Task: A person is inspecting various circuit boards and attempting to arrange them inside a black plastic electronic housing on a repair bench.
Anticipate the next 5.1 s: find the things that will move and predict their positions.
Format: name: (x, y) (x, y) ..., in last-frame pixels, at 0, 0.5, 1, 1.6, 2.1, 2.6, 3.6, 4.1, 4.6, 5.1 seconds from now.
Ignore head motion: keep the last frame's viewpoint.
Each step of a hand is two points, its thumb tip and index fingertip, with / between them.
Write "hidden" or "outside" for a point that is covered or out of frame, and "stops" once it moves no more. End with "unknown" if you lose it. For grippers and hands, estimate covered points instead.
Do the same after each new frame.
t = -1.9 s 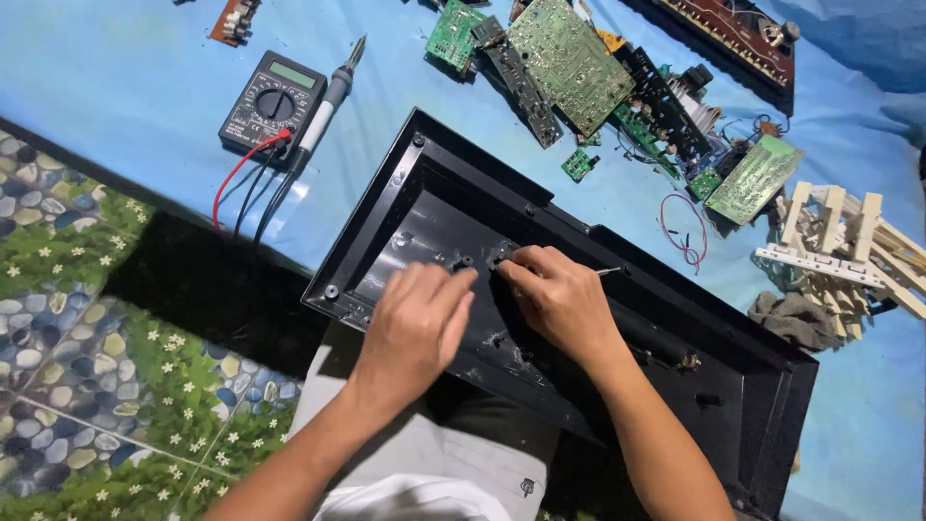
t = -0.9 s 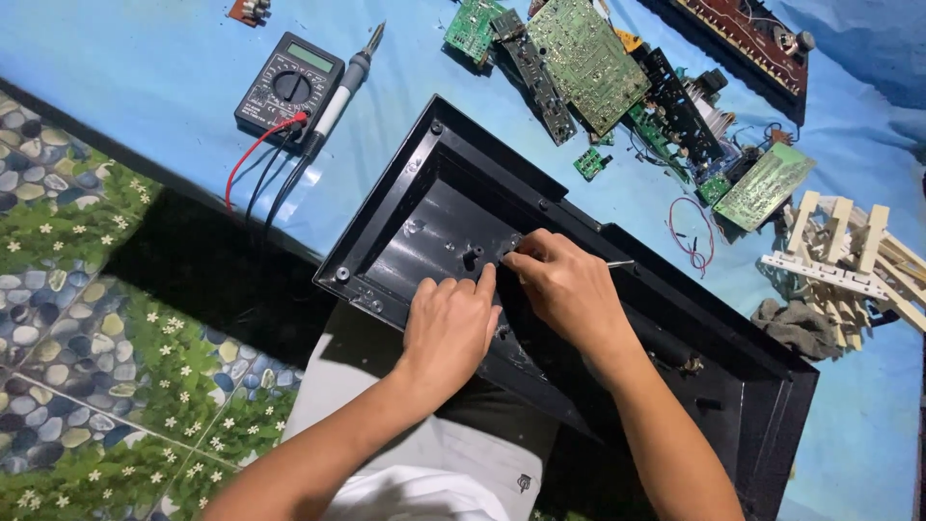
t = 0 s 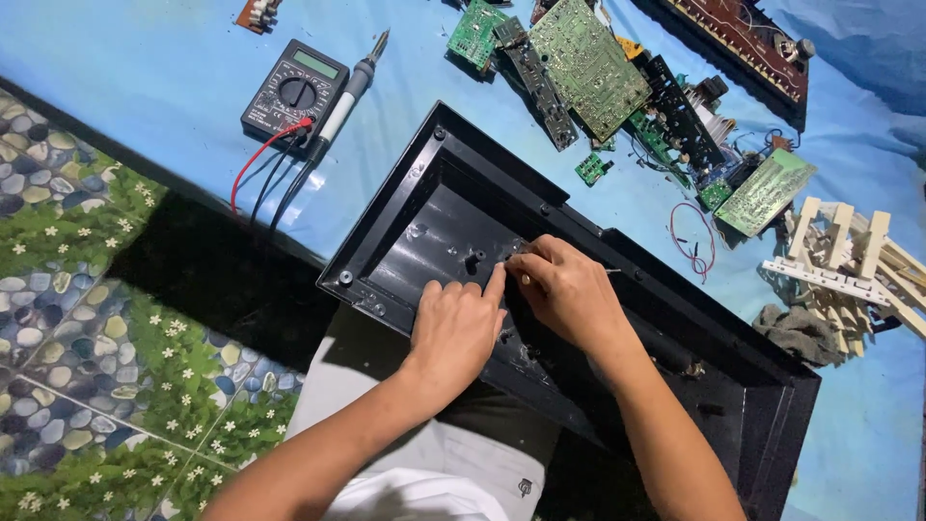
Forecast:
clear-handled tester screwdriver: (576, 275) (577, 283) (546, 286) (546, 272) (582, 244) (553, 240) stops
right hand: (526, 278)/(514, 268) (526, 289)/(513, 275) (530, 287)/(515, 269) (536, 272)/(525, 253) (584, 228)/(573, 219) (560, 220)/(553, 208) (559, 222)/(550, 210) (555, 226)/(550, 214) (554, 227)/(558, 207) (553, 232)/(561, 206)

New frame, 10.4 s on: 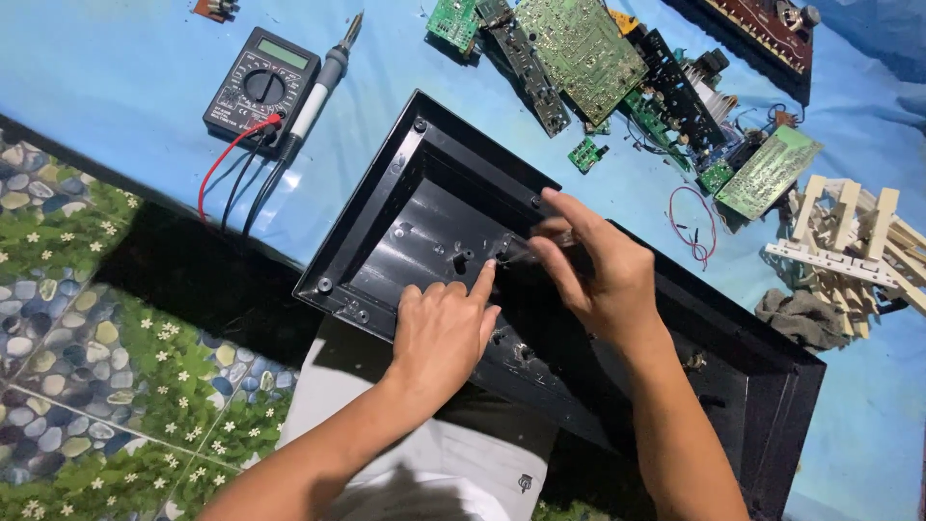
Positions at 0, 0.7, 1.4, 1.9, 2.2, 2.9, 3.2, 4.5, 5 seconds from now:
left hand: (494, 309)/(493, 267) (494, 309)/(493, 266) (495, 310)/(494, 267) (495, 310)/(493, 268) (496, 310)/(492, 268) (497, 310)/(493, 269) (496, 312)/(491, 266) (494, 313)/(490, 263) (506, 321)/(511, 307)
right hand: (539, 240)/(548, 191) (540, 237)/(553, 187) (533, 239)/(554, 178) (525, 247)/(540, 190) (527, 249)/(537, 195) (531, 242)/(543, 187) (530, 255)/(545, 195) (590, 224)/(628, 170) (680, 152)/(706, 123)

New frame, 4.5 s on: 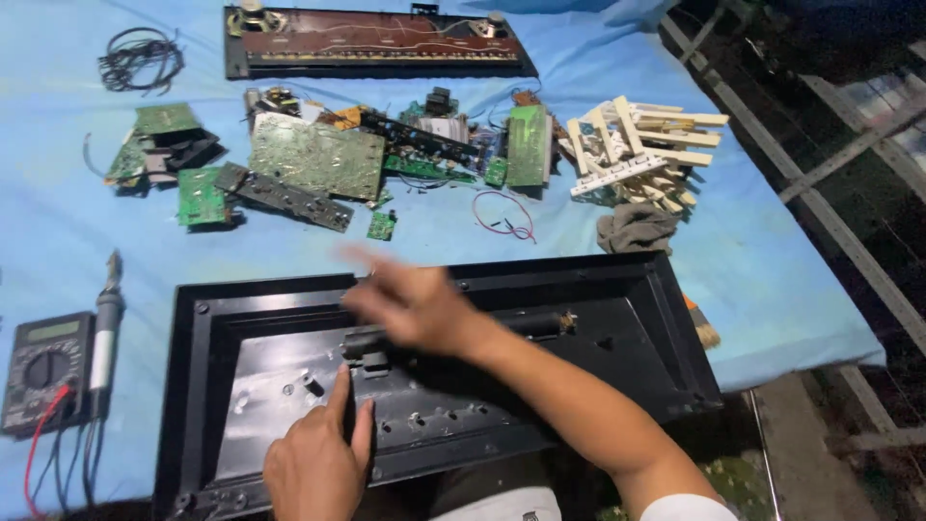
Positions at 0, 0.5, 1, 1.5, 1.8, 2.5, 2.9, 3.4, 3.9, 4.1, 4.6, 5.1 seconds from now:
large brown circuit board with green underside: (318, 156) (318, 156) (304, 160) (310, 158) (313, 167) (332, 270) (332, 344) (325, 359) (344, 360) (318, 365) (302, 368) (278, 357)
left hand: (369, 407)/(342, 368) (357, 417)/(351, 403) (355, 422)/(351, 410) (360, 421)/(354, 411) (357, 421)/(353, 417) (310, 435)/(268, 392) (246, 415)/(265, 367) (270, 414)/(272, 384) (290, 421)/(273, 382) (262, 430)/(265, 390) (229, 419)/(252, 380) (158, 416)/(203, 365)
right hand: (355, 304)/(344, 253) (442, 181)/(447, 150) (353, 210)/(345, 124) (346, 210)/(351, 131) (355, 184)/(353, 160) (391, 294)/(395, 287) (395, 371)/(396, 365) (390, 380)/(388, 347) (398, 390)/(405, 282) (394, 384)/(409, 273) (390, 400)/(376, 302) (371, 403)/(361, 302)

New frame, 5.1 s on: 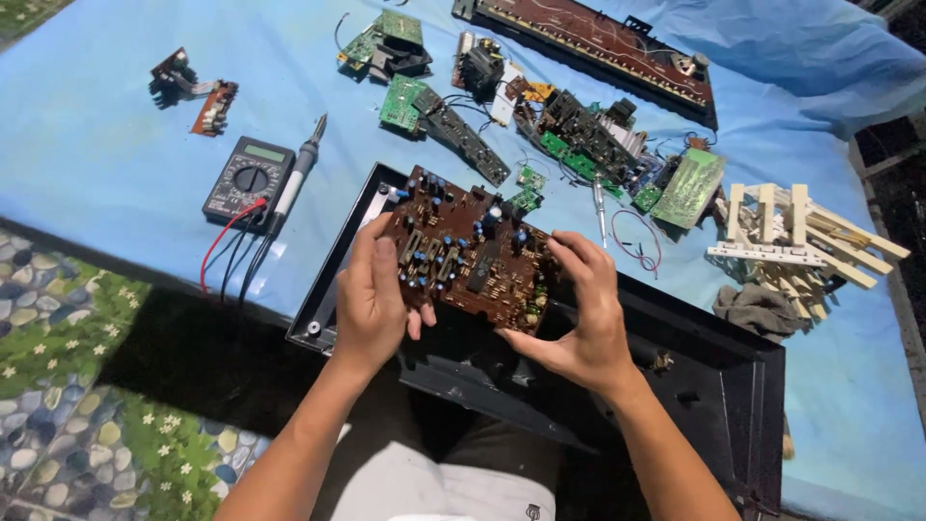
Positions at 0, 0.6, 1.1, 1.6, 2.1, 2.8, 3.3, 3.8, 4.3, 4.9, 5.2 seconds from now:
large brown circuit board with green underside: (470, 252) (486, 241) (509, 265) (500, 267) (512, 270) (509, 276) (515, 275) (521, 275) (512, 277) stops
left hand: (379, 248)/(408, 229) (318, 220)/(355, 219) (313, 266)/(304, 241) (374, 278)/(359, 240) (395, 292)/(381, 244) (451, 311)/(443, 242) (469, 295)/(457, 243) (474, 307)/(448, 240) (464, 314)/(451, 247) (462, 306)/(444, 259) (461, 303)/(446, 258)
right hand: (503, 330)/(551, 243) (506, 314)/(552, 232) (529, 328)/(568, 252) (527, 331)/(561, 252) (540, 326)/(563, 254) (548, 325)/(559, 264) (546, 322)/(560, 267) (556, 324)/(571, 271) (543, 330)/(557, 272) (548, 327)/(548, 285) (550, 324)/(549, 285)

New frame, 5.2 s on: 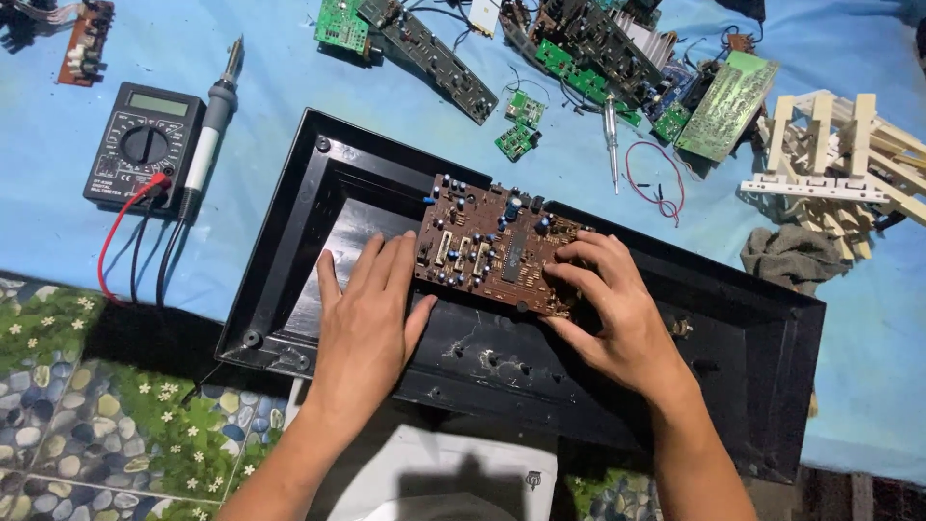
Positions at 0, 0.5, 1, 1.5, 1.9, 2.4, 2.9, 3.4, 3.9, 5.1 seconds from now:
left hand: (434, 297)/(412, 240) (427, 301)/(409, 238) (386, 318)/(374, 252) (388, 314)/(376, 265) (389, 314)/(382, 251) (393, 315)/(387, 273) (387, 327)/(391, 304) (398, 295)/(380, 237) (447, 274)/(432, 217) (461, 290)/(428, 196)
right hand: (547, 314)/(545, 267) (544, 318)/(543, 269) (532, 323)/(530, 271) (529, 317)/(522, 282) (527, 316)/(522, 281) (548, 323)/(555, 274) (739, 398)/(761, 368) (721, 391)/(728, 371) (611, 344)/(616, 318) (576, 322)/(581, 298)

